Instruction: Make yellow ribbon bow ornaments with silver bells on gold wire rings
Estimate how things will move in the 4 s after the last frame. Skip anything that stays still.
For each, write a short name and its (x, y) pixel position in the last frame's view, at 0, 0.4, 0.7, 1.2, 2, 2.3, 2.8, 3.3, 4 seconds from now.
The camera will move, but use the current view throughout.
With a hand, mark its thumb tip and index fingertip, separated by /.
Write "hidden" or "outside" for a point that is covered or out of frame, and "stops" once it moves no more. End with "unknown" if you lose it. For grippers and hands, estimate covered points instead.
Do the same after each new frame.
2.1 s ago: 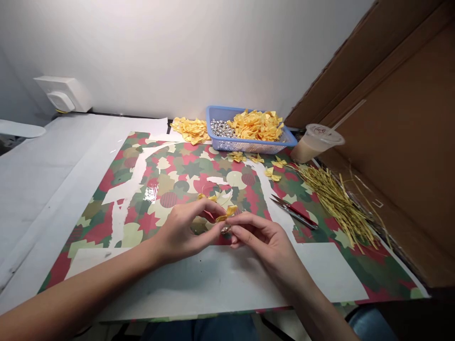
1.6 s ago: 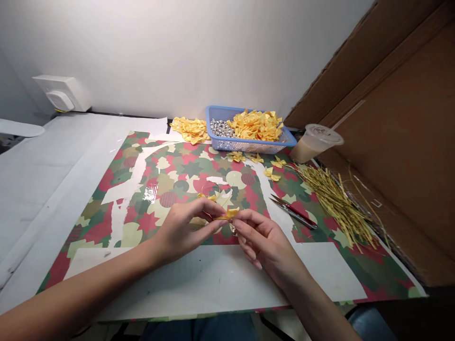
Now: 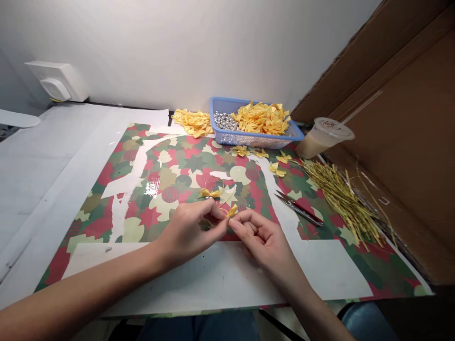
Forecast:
yellow ribbon bow with silver bell and gold wire: (231, 214) (232, 215) (232, 215) (238, 218) (250, 246) (253, 250) (250, 237) stops
left hand: (227, 219)/(222, 228) (228, 220)/(225, 230) (230, 220)/(225, 228) (228, 220)/(221, 229) (228, 255)/(228, 262) (228, 258)/(239, 259) (241, 238)/(244, 243) (242, 237)/(242, 244) (234, 235)/(236, 246)
right hand: (230, 219)/(232, 232) (232, 225)/(229, 235) (232, 222)/(228, 234) (248, 216)/(244, 223) (247, 252)/(251, 262) (245, 254)/(249, 262) (250, 245)/(249, 254) (249, 247)/(250, 259) (251, 244)/(250, 250)

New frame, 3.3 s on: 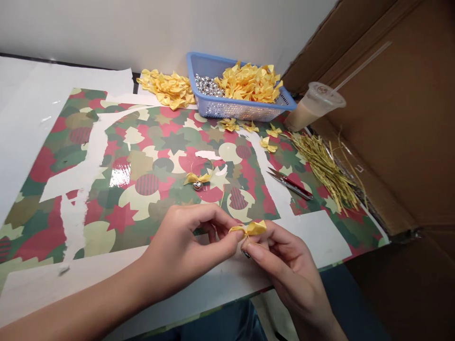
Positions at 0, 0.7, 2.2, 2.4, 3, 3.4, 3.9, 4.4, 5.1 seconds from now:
yellow ribbon bow with silver bell and gold wire: (248, 231) (248, 230) (251, 242) (251, 242) (254, 239) (254, 240) (254, 242) (256, 243) (253, 238)
left hand: (240, 231)/(241, 240) (231, 232)/(235, 247) (235, 240)/(230, 265) (238, 242)/(232, 264) (246, 243)/(236, 255) (248, 246)/(239, 254) (248, 248)/(236, 259) (247, 248)/(235, 258) (243, 248)/(234, 259)
right hand: (249, 242)/(249, 253) (252, 240)/(249, 243) (257, 250)/(247, 267) (257, 251)/(247, 267) (261, 241)/(254, 253) (262, 243)/(262, 252) (264, 249)/(263, 250) (260, 262)/(257, 262) (263, 252)/(259, 251)

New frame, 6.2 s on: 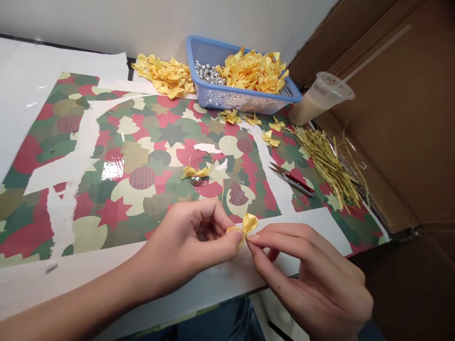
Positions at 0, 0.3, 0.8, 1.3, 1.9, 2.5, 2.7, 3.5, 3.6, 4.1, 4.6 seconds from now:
yellow ribbon bow with silver bell and gold wire: (246, 229) (246, 230) (252, 236) (242, 226) (233, 212) (230, 208) (229, 203) (230, 209) (230, 209) (231, 210) (232, 206)
left hand: (243, 232)/(228, 244) (244, 232)/(228, 243) (236, 236)/(239, 246) (228, 227)/(240, 231) (221, 213)/(230, 222) (217, 207)/(226, 216) (219, 203)/(220, 214) (223, 211)/(217, 222) (223, 211)/(217, 222) (226, 210)/(220, 220) (230, 207)/(216, 219)
right hand: (256, 242)/(253, 245) (257, 242)/(251, 246) (268, 230)/(242, 220) (252, 216)/(248, 226) (244, 195)/(239, 205) (243, 195)/(233, 203) (268, 178)/(266, 185) (237, 215)/(235, 225) (237, 216)/(236, 226) (238, 219)/(236, 228) (254, 216)/(257, 210)

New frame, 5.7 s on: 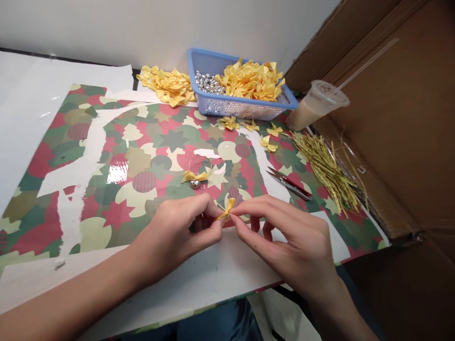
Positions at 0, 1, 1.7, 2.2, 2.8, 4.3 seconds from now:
yellow ribbon bow with silver bell and gold wire: (227, 212) (229, 213) (228, 211) (228, 209) (217, 200) (244, 245)
left hand: (216, 218)/(216, 230) (215, 218)/(217, 230) (222, 218)/(224, 223) (227, 213)/(226, 226) (210, 204)/(210, 208) (212, 243)/(220, 258)
right hand: (239, 217)/(233, 220) (238, 220)/(237, 225) (233, 217)/(233, 221) (237, 211)/(237, 211) (230, 222)/(227, 218) (243, 239)/(246, 248)

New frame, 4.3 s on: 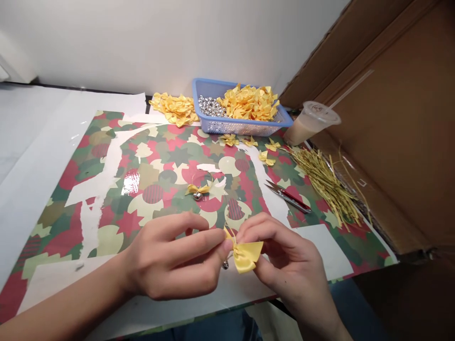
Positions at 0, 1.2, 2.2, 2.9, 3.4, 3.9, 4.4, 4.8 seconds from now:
yellow ribbon bow with silver bell and gold wire: (240, 252) (225, 225) (227, 233) (223, 230) (224, 228) stops
left hand: (212, 249)/(220, 264) (220, 228)/(215, 239) (226, 239)/(215, 250) (227, 231)/(216, 242) (227, 227)/(217, 239) (230, 231)/(218, 240) (229, 227)/(218, 239) (227, 225)/(217, 235)
right hand: (240, 247)/(242, 254) (237, 235)/(234, 245) (245, 237)/(239, 235) (233, 230)/(226, 232) (236, 231)/(231, 232) (236, 230)/(232, 233) (237, 234)/(232, 234) (235, 235)/(232, 237)

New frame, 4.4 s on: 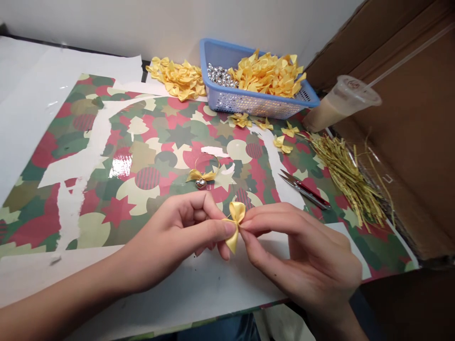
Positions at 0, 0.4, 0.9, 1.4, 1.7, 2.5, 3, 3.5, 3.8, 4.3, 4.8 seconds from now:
yellow ribbon bow with silver bell and gold wire: (235, 224) (234, 224) (233, 222) (232, 221) (237, 234) (245, 260) (243, 248) (247, 253) (247, 249) (244, 241) (251, 259)
left hand: (238, 224)/(224, 239) (235, 221)/(222, 233) (237, 221)/(219, 234) (232, 219)/(217, 231) (244, 246)/(224, 248) (242, 267)/(226, 276) (247, 249)/(227, 259) (252, 250)/(238, 259) (249, 247)/(233, 254) (248, 239)/(231, 249) (250, 257)/(236, 264)
right hand: (246, 232)/(244, 235) (244, 233)/(243, 238) (244, 231)/(244, 229) (245, 229)/(243, 238) (253, 243)/(255, 256) (253, 287)/(260, 288) (257, 291)/(268, 307) (274, 272)/(275, 295) (266, 267)/(264, 282) (275, 283)/(267, 294) (297, 263)/(270, 251)

